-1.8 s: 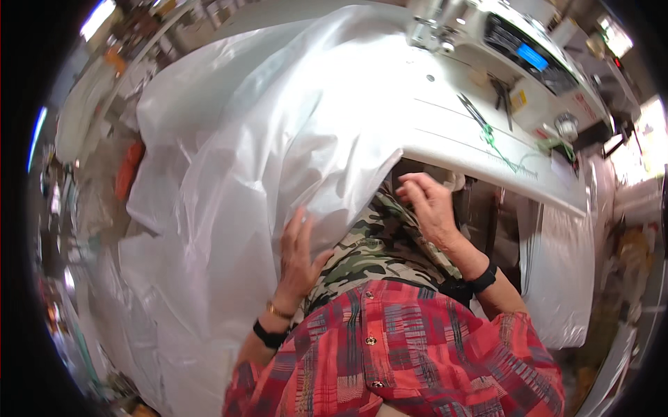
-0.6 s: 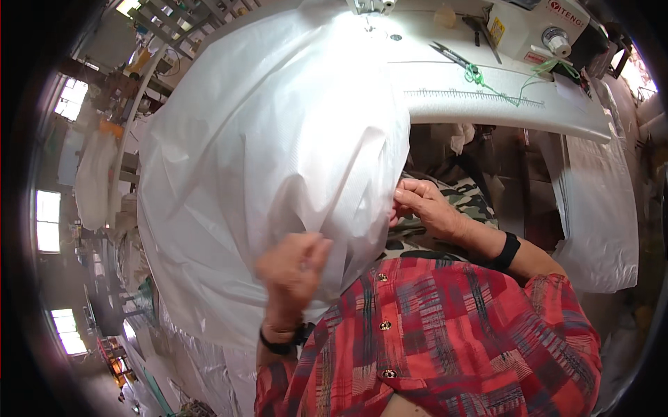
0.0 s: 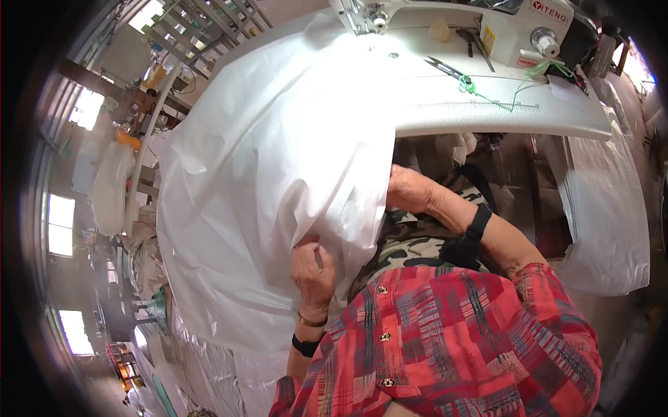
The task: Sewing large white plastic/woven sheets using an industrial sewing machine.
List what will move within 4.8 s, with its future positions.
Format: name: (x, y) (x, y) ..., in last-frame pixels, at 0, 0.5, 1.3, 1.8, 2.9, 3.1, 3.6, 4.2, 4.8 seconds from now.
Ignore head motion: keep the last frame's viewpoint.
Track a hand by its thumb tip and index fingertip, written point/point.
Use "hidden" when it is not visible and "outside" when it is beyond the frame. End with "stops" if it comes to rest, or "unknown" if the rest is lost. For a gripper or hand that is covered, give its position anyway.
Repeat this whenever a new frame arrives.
large white woven plastic sheet: (280, 177) (280, 177) (276, 206) (283, 192) (286, 193) (291, 198) (295, 206) (290, 213) (291, 201)
left hand: (327, 250)/(320, 242) (321, 237)/(316, 230) (357, 241)/(346, 230) (359, 226)/(346, 219) (324, 272)/(314, 261) (377, 280)/(357, 267) (358, 255)/(356, 250) (377, 259)/(376, 264) (371, 261)/(376, 261)
right hand: (371, 191)/(352, 176) (411, 193)/(400, 193) (446, 180)/(448, 166) (403, 244)/(404, 232) (356, 275)/(352, 279) (362, 310)/(363, 300) (421, 252)/(419, 243) (397, 283)/(403, 274) (379, 289)/(378, 281)

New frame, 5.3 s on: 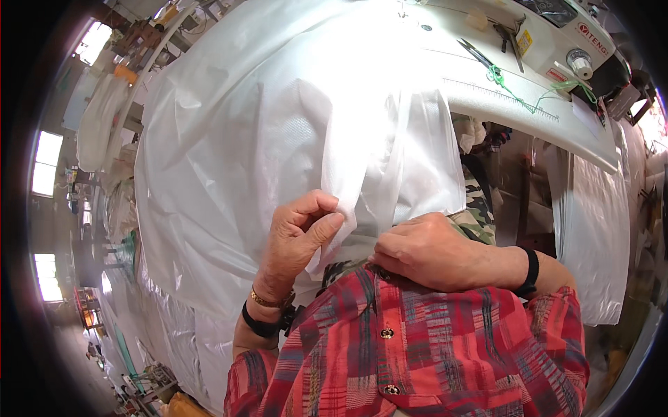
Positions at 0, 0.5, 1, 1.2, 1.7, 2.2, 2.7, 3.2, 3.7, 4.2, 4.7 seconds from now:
large white woven plastic sheet: (282, 151) (280, 151) (284, 140) (283, 138) (292, 123) (276, 140) (268, 148) (261, 141) (260, 110) (261, 124) (273, 114)
left hand: (339, 213)/(342, 213) (368, 233)/(373, 232) (362, 222)/(362, 226) (359, 214)/(354, 222) (342, 205)/(346, 205) (359, 203)/(365, 206) (382, 220)/(383, 216) (342, 215)/(339, 220) (337, 233)/(334, 230) (373, 231)/(370, 228) (399, 233)/(399, 231)
right hand: (385, 261)/(397, 253) (370, 272)/(379, 263) (359, 280)/(368, 271) (361, 277)/(369, 269) (348, 229)/(345, 225) (453, 178)/(462, 181) (390, 260)/(399, 254) (386, 200)/(386, 183) (296, 206)/(289, 200) (404, 38)/(411, 43) (405, 35)/(408, 37)

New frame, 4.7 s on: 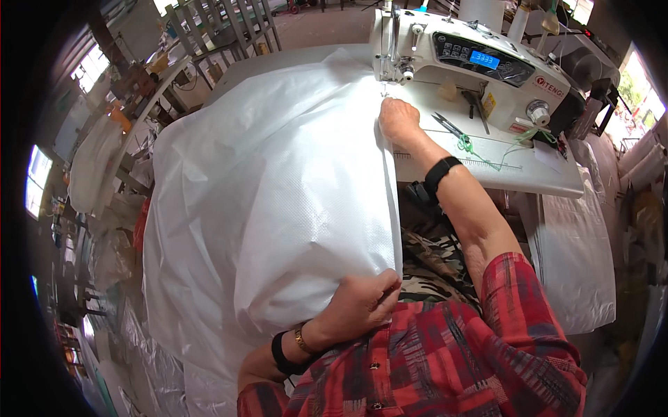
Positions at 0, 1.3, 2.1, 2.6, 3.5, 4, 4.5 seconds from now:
large white woven plastic sheet: (277, 193) (267, 193) (270, 190) (270, 191) (275, 198) (281, 171) (292, 183)
left hand: (395, 291)/(394, 289) (388, 225)/(385, 223) (393, 180)/(391, 179) (399, 171)/(397, 171) (318, 308)/(319, 294) (173, 262)/(166, 262) (265, 270)/(261, 265)
right hand: (385, 114)/(388, 115) (386, 131)/(385, 133) (386, 122)/(385, 120) (394, 128)/(395, 130) (395, 208)/(396, 191) (373, 207)/(360, 206) (421, 183)/(430, 156)

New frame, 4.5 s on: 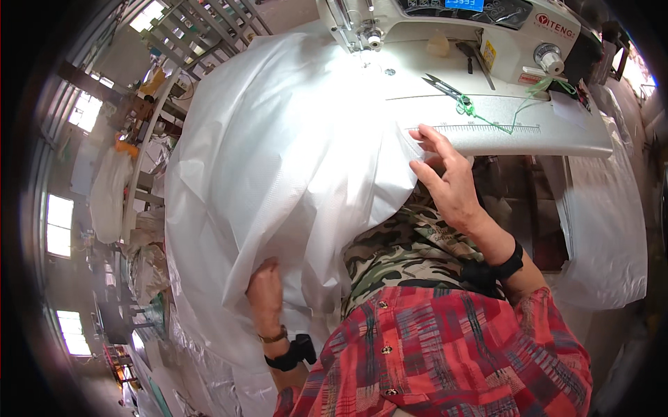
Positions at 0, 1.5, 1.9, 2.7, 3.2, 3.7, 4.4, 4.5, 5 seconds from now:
large white woven plastic sheet: (282, 182) (287, 203) (281, 221) (277, 227) (277, 221) (276, 202) (274, 202) (273, 203) (261, 222)
left hand: (278, 266)/(275, 261) (333, 251)/(322, 235) (341, 242)/(338, 233) (337, 233)/(332, 233) (371, 243)/(367, 245) (367, 240)/(372, 239) (362, 232)/(363, 238) (364, 232)/(365, 238) (368, 237)/(374, 227)
right hand: (416, 163)/(425, 128) (335, 275)/(330, 273) (368, 273)/(374, 270) (385, 292)/(394, 282) (365, 302)/(373, 294) (369, 304)/(376, 296) (439, 207)/(449, 195) (438, 209)/(445, 200) (380, 227)/(377, 219)

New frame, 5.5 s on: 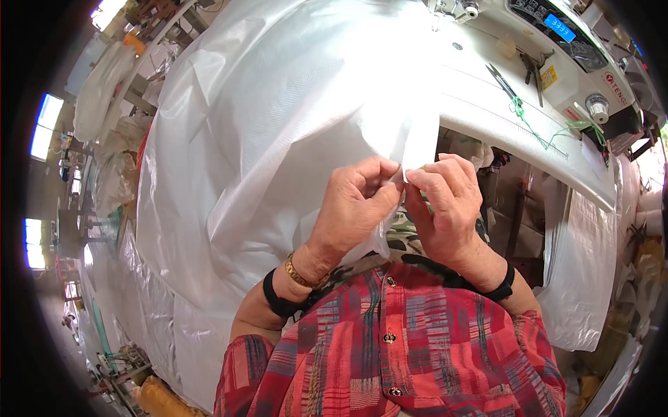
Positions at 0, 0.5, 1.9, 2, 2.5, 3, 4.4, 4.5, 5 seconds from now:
large white woven plastic sheet: (277, 141) (292, 126) (275, 171) (273, 174) (274, 182) (271, 172) (295, 107) (294, 102) (291, 93)
left hand: (399, 182)/(406, 178) (362, 137)/(355, 149) (393, 202)/(383, 195) (395, 201)/(384, 168) (375, 193)/(378, 160) (382, 180)/(384, 151) (398, 180)/(400, 175) (402, 166)/(396, 167) (420, 97)/(420, 97)
right hand: (410, 187)/(414, 176) (431, 125)/(431, 116) (401, 186)/(393, 179) (400, 187)/(394, 181) (398, 153)/(390, 146) (394, 146)/(395, 135) (418, 72)/(436, 60) (418, 71)/(433, 58) (424, 66)/(430, 57)

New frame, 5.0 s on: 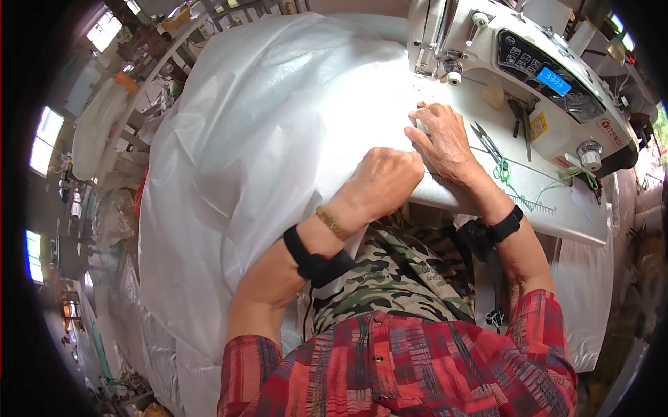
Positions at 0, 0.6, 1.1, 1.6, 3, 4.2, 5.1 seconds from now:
large white woven plastic sheet: (273, 172) (273, 175) (273, 171) (269, 182) (281, 187) (261, 212) (234, 179)
left hand: (402, 170)/(402, 170) (406, 149)/(399, 153) (405, 135)/(399, 137) (405, 131)/(401, 133) (187, 102)/(180, 92) (146, 208)/(133, 188) (277, 289)/(266, 267)
right hand: (407, 131)/(414, 118) (423, 120)/(416, 116) (420, 124)/(412, 120) (418, 129)/(416, 124) (423, 122)/(427, 113) (429, 192)/(431, 188) (272, 282)/(257, 264)

